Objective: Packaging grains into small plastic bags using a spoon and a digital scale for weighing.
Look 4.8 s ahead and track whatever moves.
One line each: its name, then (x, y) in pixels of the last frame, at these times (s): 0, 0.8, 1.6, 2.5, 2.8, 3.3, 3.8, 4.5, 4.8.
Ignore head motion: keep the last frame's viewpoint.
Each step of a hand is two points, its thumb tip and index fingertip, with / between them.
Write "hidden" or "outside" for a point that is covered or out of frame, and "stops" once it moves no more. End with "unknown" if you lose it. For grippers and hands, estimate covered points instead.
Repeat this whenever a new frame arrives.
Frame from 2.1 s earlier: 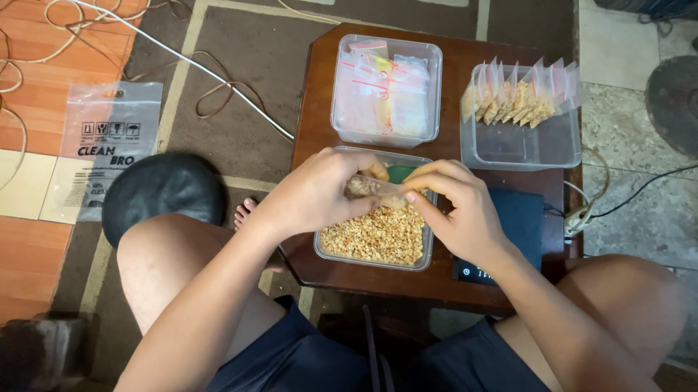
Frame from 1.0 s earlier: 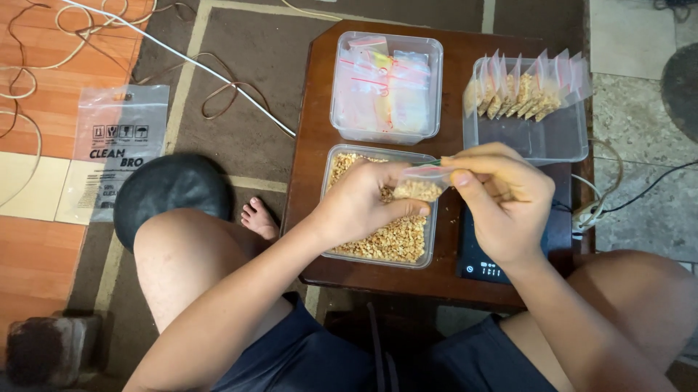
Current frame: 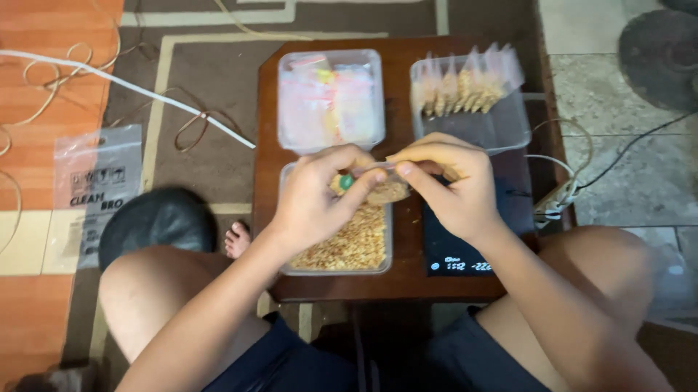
small zip bag filled with grains: (386, 186) hidden (506, 136) (500, 128) stops
small clear zip bag with red seal: hidden hidden hidden hidden hidden (374, 127) (363, 230) (361, 215) (356, 209)
left hand: (382, 175)/(380, 176) (517, 108)/(493, 111) (549, 91)/(527, 110) (342, 105)/(337, 104) (341, 109)/(338, 98) (355, 163)/(367, 130) (332, 220)/(331, 184) (325, 226)/(333, 221) (360, 237)/(349, 185)
right hand: (394, 162)/(394, 161) (533, 124)/(534, 110) (539, 106)/(540, 103) (542, 95)/(543, 95) (541, 99)/(539, 100) (433, 160)/(409, 152) (371, 213)/(377, 221) (361, 227)/(365, 181) (355, 232)/(362, 218)

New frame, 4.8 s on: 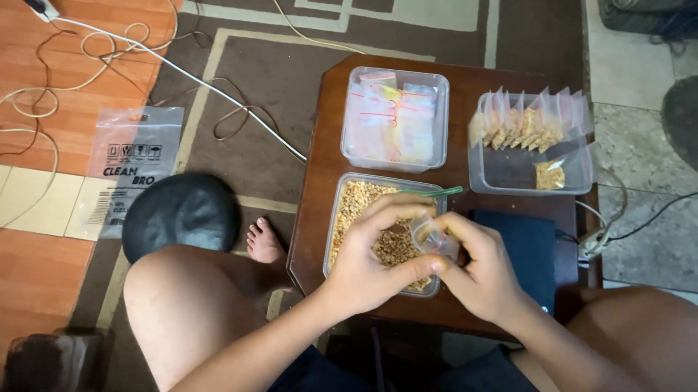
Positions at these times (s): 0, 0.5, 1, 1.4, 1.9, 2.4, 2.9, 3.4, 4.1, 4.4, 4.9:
small clear zip bag with red seal: (433, 236) (418, 229) (426, 202) (407, 202) (412, 222) (370, 194) (369, 197) (367, 197) (386, 221) (385, 217) (375, 210)
green plastic spoon: (434, 194) (434, 194) (434, 194) (434, 194) (434, 194) (426, 196) (413, 211) (427, 217) (462, 189) (468, 196) (433, 219)
left hand: (442, 266)/(434, 212) (435, 246)/(421, 205) (397, 213)/(391, 203) (381, 192)/(380, 205) (420, 236)/(414, 204) (387, 206)/(367, 179) (387, 206)/(369, 181) (385, 208)/(367, 183) (399, 234)/(388, 208) (401, 230)/(385, 204) (391, 223)/(381, 197)
right hand: (430, 259)/(426, 243) (437, 248)/(433, 228) (466, 218)/(463, 222) (455, 222)/(456, 223) (417, 239)/(426, 233) (447, 196)/(455, 181) (413, 214)/(410, 207) (433, 204)/(425, 212) (479, 178)/(459, 182) (492, 186)/(473, 188) (443, 203)/(428, 209)

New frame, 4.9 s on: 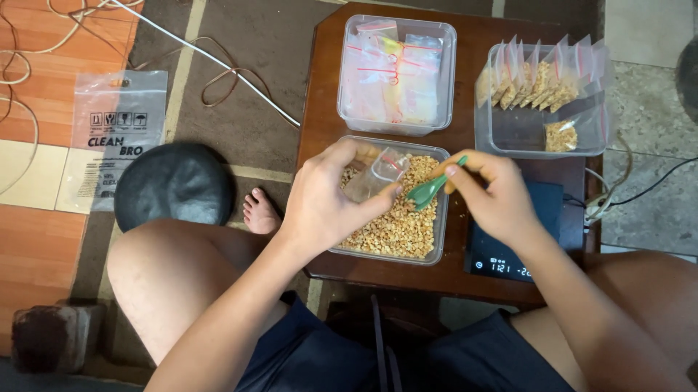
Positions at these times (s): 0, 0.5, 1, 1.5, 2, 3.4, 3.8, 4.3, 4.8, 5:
small clear zip bag with red seal: (376, 175) (387, 192) (377, 172) (383, 184) (379, 176) (392, 195) (383, 180) (380, 181) (386, 188) (390, 191)
green plastic spoon: (436, 185) (436, 179) (423, 187) (467, 153) (450, 169) (431, 183) (441, 176) (446, 175) (481, 150) (461, 161)
left hand: (393, 189)/(382, 161) (408, 211)/(394, 177) (392, 186)/(380, 163) (396, 199)/(387, 175) (392, 194)/(381, 163) (408, 212)/(398, 181) (395, 198)/(387, 170) (395, 196)/(384, 174) (401, 203)/(388, 177) (407, 207)/(394, 178)
right hand: (449, 167)/(432, 174) (456, 179)/(442, 174) (432, 179)/(423, 180) (498, 140)/(472, 141) (467, 162)/(454, 161) (446, 182)/(429, 180) (454, 170)/(441, 170) (459, 159)/(441, 166) (514, 135)/(481, 136) (492, 146)/(466, 149)

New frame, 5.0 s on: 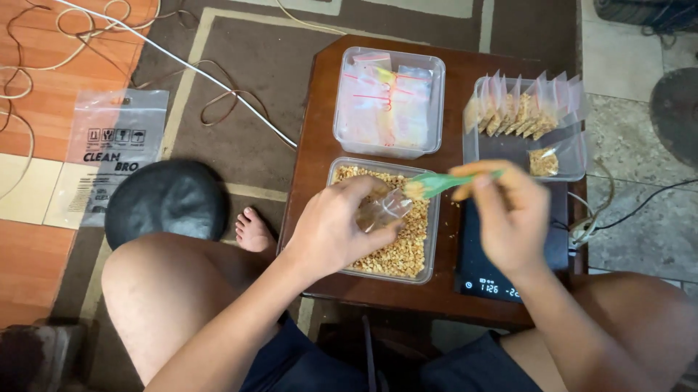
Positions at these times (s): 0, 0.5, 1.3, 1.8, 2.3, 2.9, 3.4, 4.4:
small clear zip bag with red seal: (383, 210) (379, 198) (378, 200) (387, 211) (372, 192) (378, 202) (372, 188) (371, 194)
green plastic spoon: (449, 182) (432, 195) (451, 185) (454, 185) (422, 192) (454, 174) (422, 190) (453, 172)
left hand: (399, 225)/(387, 197) (392, 218)/(381, 189) (390, 216)/(380, 190) (400, 226)/(389, 198) (387, 206)/(374, 178) (389, 215)/(381, 192) (388, 201)/(373, 177) (390, 208)/(376, 181)
right hand: (478, 169)/(454, 171) (446, 188)/(432, 189) (470, 170)/(444, 178) (486, 170)/(457, 175) (440, 187)/(423, 186) (487, 164)/(458, 165) (438, 186)/(422, 184) (477, 167)/(456, 165)

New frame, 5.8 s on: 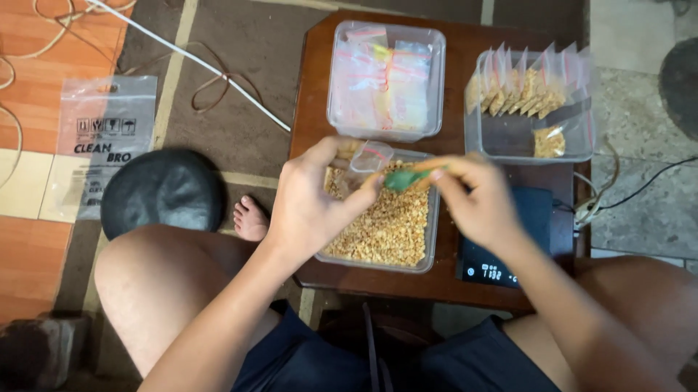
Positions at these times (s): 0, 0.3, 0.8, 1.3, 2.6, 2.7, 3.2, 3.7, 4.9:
small clear zip bag with red seal: (361, 167) (357, 169) (376, 190) (369, 174) (362, 164) (362, 162) (363, 163) (375, 184) (364, 176)
green plastic spoon: (414, 176) (419, 178) (419, 178) (413, 191) (409, 176) (408, 177) (415, 179) (459, 158) (417, 181)
left hand: (379, 178)/(370, 153) (375, 181)/(363, 154) (394, 210)/(382, 178) (389, 190)/(375, 160) (384, 177)/(370, 149) (383, 179)/(369, 147) (374, 173)/(364, 145) (384, 194)/(389, 179) (381, 186)/(368, 170)
right hand: (433, 173)/(415, 171) (436, 169)/(418, 169) (453, 187)/(430, 180) (425, 186)/(407, 187) (429, 178)/(413, 171) (423, 176)/(410, 169) (432, 165)/(410, 166) (492, 143)/(459, 147) (432, 171)/(413, 172)

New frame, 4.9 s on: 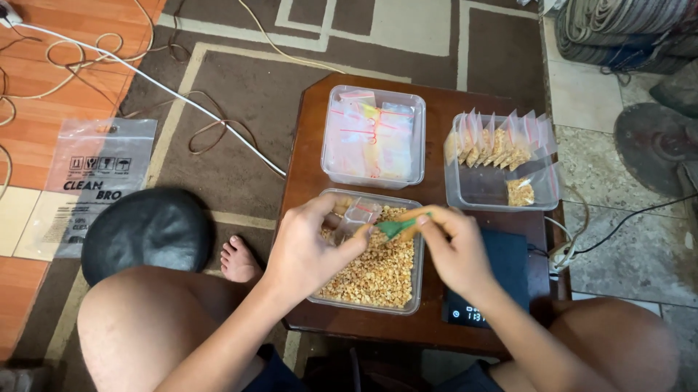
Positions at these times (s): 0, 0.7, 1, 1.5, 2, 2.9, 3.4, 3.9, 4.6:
green plastic spoon: (402, 225) (417, 214) (405, 216) (409, 215) (403, 222) (419, 207) (429, 204) (397, 228) (425, 211)
left hand: (370, 231)/(357, 215) (376, 240)/(364, 211) (380, 233)/(365, 206) (368, 234)/(354, 205) (377, 242)/(367, 211) (368, 230)/(353, 204) (372, 230)/(360, 201) (364, 225)/(347, 196) (372, 234)/(360, 203)
right hand: (415, 216)/(398, 217) (451, 225)/(424, 215) (423, 218)/(404, 213) (429, 207)/(407, 211) (435, 233)/(409, 223) (445, 201)/(418, 198) (455, 201)/(431, 194) (412, 221)/(391, 222) (455, 215)/(431, 205)

